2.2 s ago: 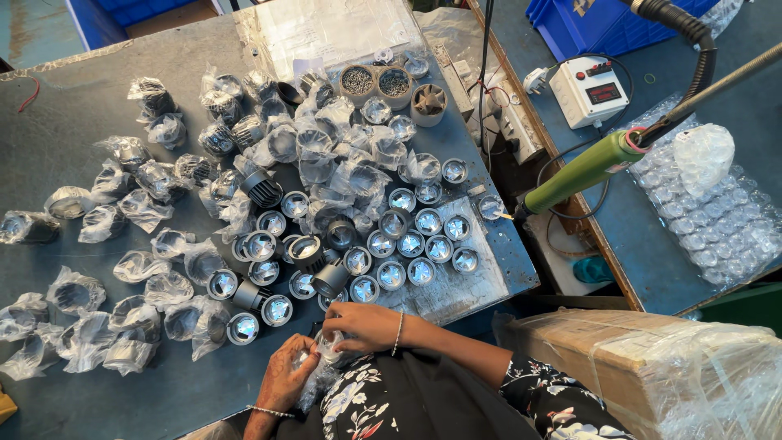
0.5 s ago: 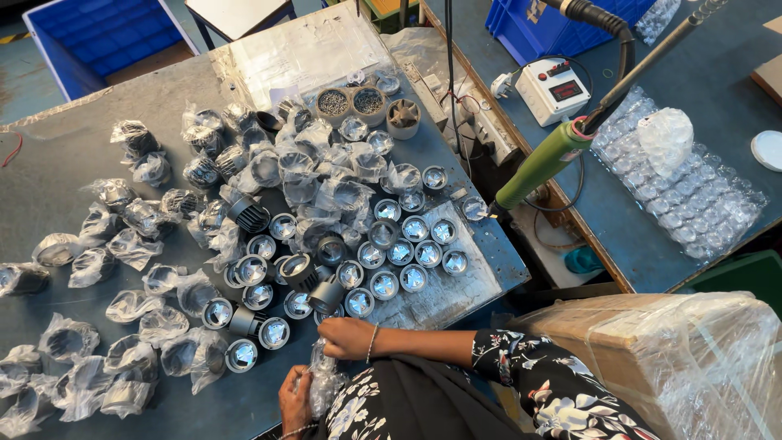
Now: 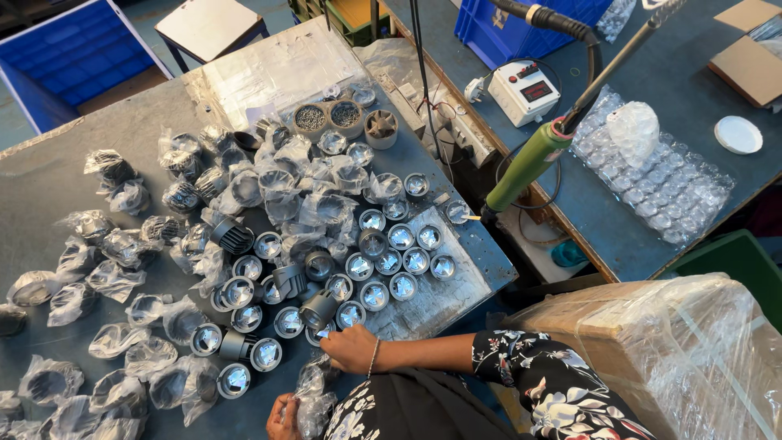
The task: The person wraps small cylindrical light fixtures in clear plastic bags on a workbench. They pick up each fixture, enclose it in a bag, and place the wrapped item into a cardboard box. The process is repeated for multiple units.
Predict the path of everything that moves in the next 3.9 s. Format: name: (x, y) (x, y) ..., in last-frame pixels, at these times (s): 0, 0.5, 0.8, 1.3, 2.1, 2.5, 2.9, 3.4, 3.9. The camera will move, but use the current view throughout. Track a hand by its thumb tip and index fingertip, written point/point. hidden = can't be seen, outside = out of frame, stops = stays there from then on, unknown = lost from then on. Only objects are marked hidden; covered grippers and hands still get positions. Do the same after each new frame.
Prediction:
bunch of clear plastic bags: (313, 401) (301, 402) (304, 402) (311, 400) (317, 406) (321, 409) (298, 406) (283, 410) (278, 407)
grey cylindrical light fixture: hidden hidden hidden (302, 368) (306, 371) (314, 372) (315, 347) (327, 334) (257, 319)
left hand: (295, 381)/(298, 381) (290, 373)/(293, 380) (296, 374)/(294, 387) (304, 385)/(300, 386) (308, 388)/(302, 391) (313, 393)/(304, 397) (283, 407)/(279, 408) (267, 419)/(252, 411) (260, 424)/(259, 412)
right hand: (332, 359)/(334, 348) (350, 365)/(346, 352) (320, 387)/(313, 379) (319, 370)/(300, 364) (309, 362)/(312, 346) (318, 363)/(331, 353) (319, 345)/(337, 348) (341, 323)/(363, 333) (272, 304)/(296, 308)

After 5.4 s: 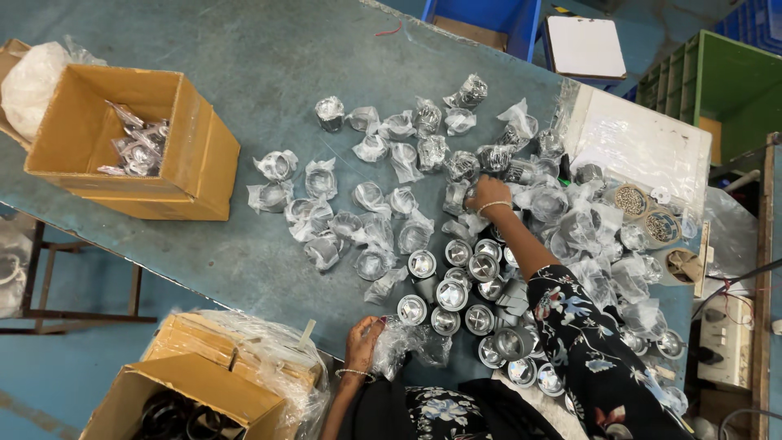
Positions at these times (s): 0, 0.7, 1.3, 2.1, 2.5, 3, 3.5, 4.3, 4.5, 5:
bunch of clear plastic bags: (401, 346) (424, 352) (440, 396) (446, 416) (446, 413) (446, 409) (447, 404) (448, 396) stops
grey cylindrical light fixture: (466, 197) (479, 313) (453, 384) (469, 396) (466, 385) (464, 386) (467, 383) (468, 383) (467, 378) (465, 377)
left hand: (383, 319)/(385, 328) (409, 345)/(397, 345) (443, 393)/(442, 375) (445, 392)/(441, 383) (442, 385)/(438, 378) (452, 392)/(444, 387) (457, 388)/(449, 383) (454, 376)/(446, 374) (454, 374)/(447, 371) (454, 368)/(444, 372)
right hand: (459, 200)/(478, 177) (492, 306)/(483, 296) (456, 385)/(458, 365) (476, 390)/(482, 383) (478, 406)/(486, 384) (471, 396)/(475, 387) (472, 383)/(475, 379) (475, 394)/(475, 382) (471, 388)/(478, 383) (472, 381)/(480, 378)

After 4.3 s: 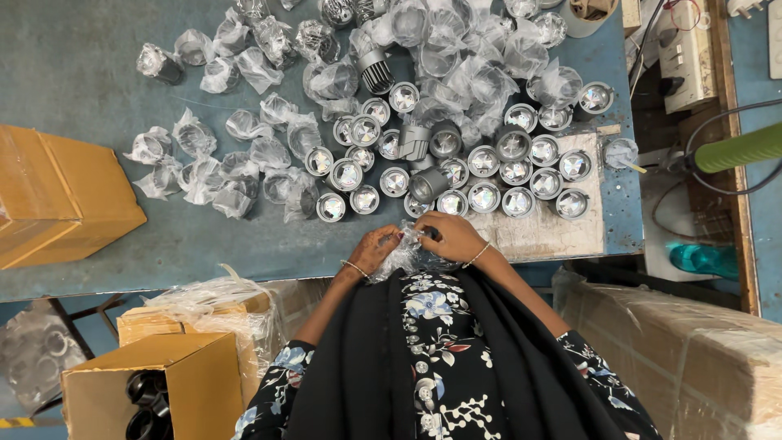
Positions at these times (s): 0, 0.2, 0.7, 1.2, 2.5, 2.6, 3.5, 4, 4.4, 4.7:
bunch of clear plastic bags: (402, 254) (405, 255) (407, 254) (403, 259) (393, 258) (391, 255) (371, 247) (367, 254) (356, 265) (357, 262)
grey cylindrical light fixture: (412, 235) (410, 232) (407, 231) (408, 232) hidden hidden hidden hidden (385, 226) (391, 237)
left hand: (401, 236)/(398, 238) (403, 234)/(400, 235) (401, 230)/(397, 237) (403, 232)/(400, 240) (386, 234)/(388, 239) (384, 237)/(387, 238) (365, 227)/(368, 230) (370, 225)/(368, 236) (364, 234)/(366, 241) (375, 236)/(381, 236)
right hand: (420, 241)/(418, 230) (415, 237)/(422, 230) (414, 231)/(420, 225) (412, 241)/(416, 229) (393, 237)/(407, 226) (393, 237)/(404, 222) (392, 240)/(393, 231) (385, 245)/(388, 241) (385, 245)/(390, 242) (386, 252)/(396, 247)

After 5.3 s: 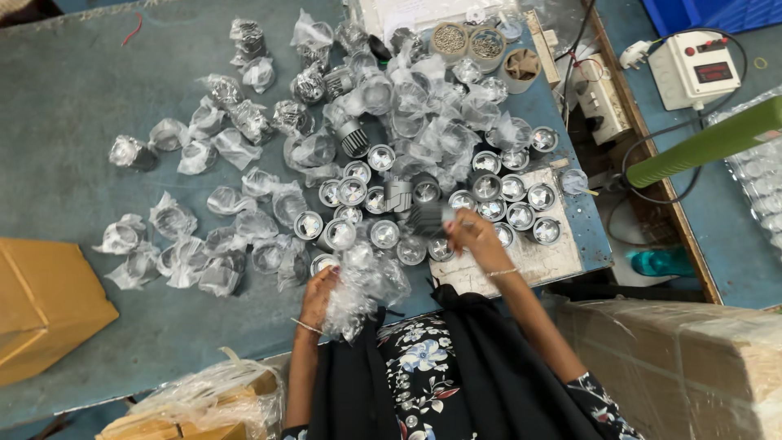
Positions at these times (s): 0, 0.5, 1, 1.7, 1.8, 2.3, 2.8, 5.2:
bunch of clear plastic bags: (360, 290) (366, 276) (372, 268) (455, 266) (497, 253) (650, 265) (673, 198) hidden
green hanging electric screwdriver: (703, 147) (703, 147) (703, 147) (703, 147) (703, 147) (703, 147) (631, 72) hidden
grey cylindrical light fixture: (426, 218) (428, 192) hidden hidden hidden hidden hidden hidden
left hand: (341, 265)/(348, 256) (344, 255)/(352, 257) (351, 237)/(366, 234) (434, 224)/(452, 217) (477, 220)/(485, 211) (776, 151)/(724, 50) (711, 2)/outside unknown
right hand: (445, 227)/(447, 233) (428, 209)/(440, 204) (380, 280)/(365, 226) (456, 292)/(453, 245) (493, 271)/(494, 227) (636, 263)/(647, 230) (666, 187)/(694, 166) (534, 2)/(534, 8)

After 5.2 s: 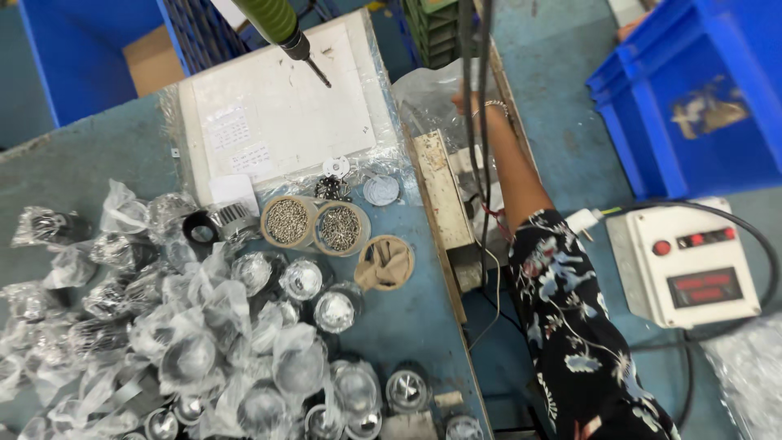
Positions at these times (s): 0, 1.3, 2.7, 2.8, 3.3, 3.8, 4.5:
right hand: (445, 100)/(452, 101) outside outside outside outside stops

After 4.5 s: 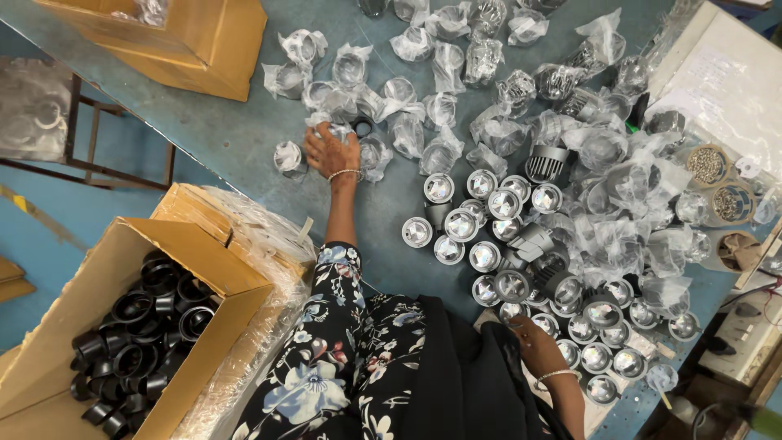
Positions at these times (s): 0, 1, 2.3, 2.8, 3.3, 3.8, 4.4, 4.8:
black plastic ring: (362, 127) (369, 92) hidden hidden hidden hidden hidden hidden
small bagged light fixture: (288, 158) (288, 158) (293, 143) (313, 124) hidden hidden hidden hidden
left hand: (352, 124)/(321, 110) (360, 86)/(355, 72) (294, 116)/(261, 117) (305, 91)/(287, 85) (457, 150)/(460, 120) (402, 86)/(395, 47) (470, 133)/(480, 113) (443, 61)/(440, 22)
right hand: (508, 333)/(509, 316) (517, 322)/(505, 307) (506, 330)/(503, 302) (516, 329)/(516, 308) (519, 351)/(514, 322) (512, 343)/(517, 327) (510, 340)/(517, 323) (509, 317)/(513, 308)

